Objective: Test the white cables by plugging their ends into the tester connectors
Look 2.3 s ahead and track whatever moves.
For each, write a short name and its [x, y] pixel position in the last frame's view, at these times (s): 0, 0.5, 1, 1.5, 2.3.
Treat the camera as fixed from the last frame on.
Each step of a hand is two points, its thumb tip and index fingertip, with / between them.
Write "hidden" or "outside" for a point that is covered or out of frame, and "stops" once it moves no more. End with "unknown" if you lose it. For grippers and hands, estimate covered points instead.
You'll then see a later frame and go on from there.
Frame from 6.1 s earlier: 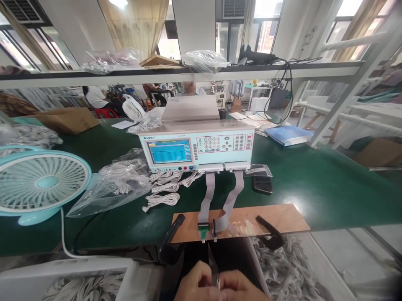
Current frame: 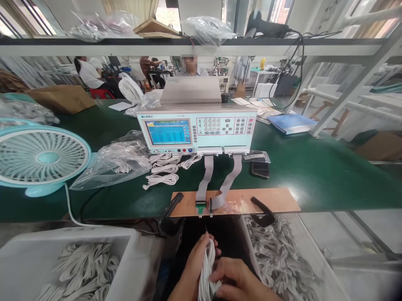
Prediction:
coiled white cable: [207, 271] [213, 281] [209, 266] [212, 239] [208, 235]
right hand: [216, 293]/[210, 288] [218, 256]/[219, 260] [214, 255]/[211, 259] [210, 221]/[208, 228] [208, 217]/[204, 221]

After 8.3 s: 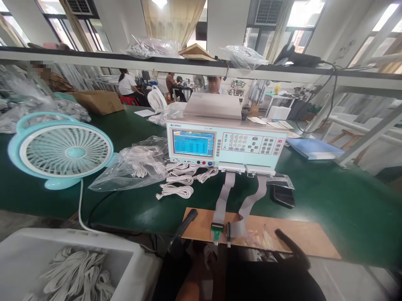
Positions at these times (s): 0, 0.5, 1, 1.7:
coiled white cable: hidden [229, 283] outside [230, 281]

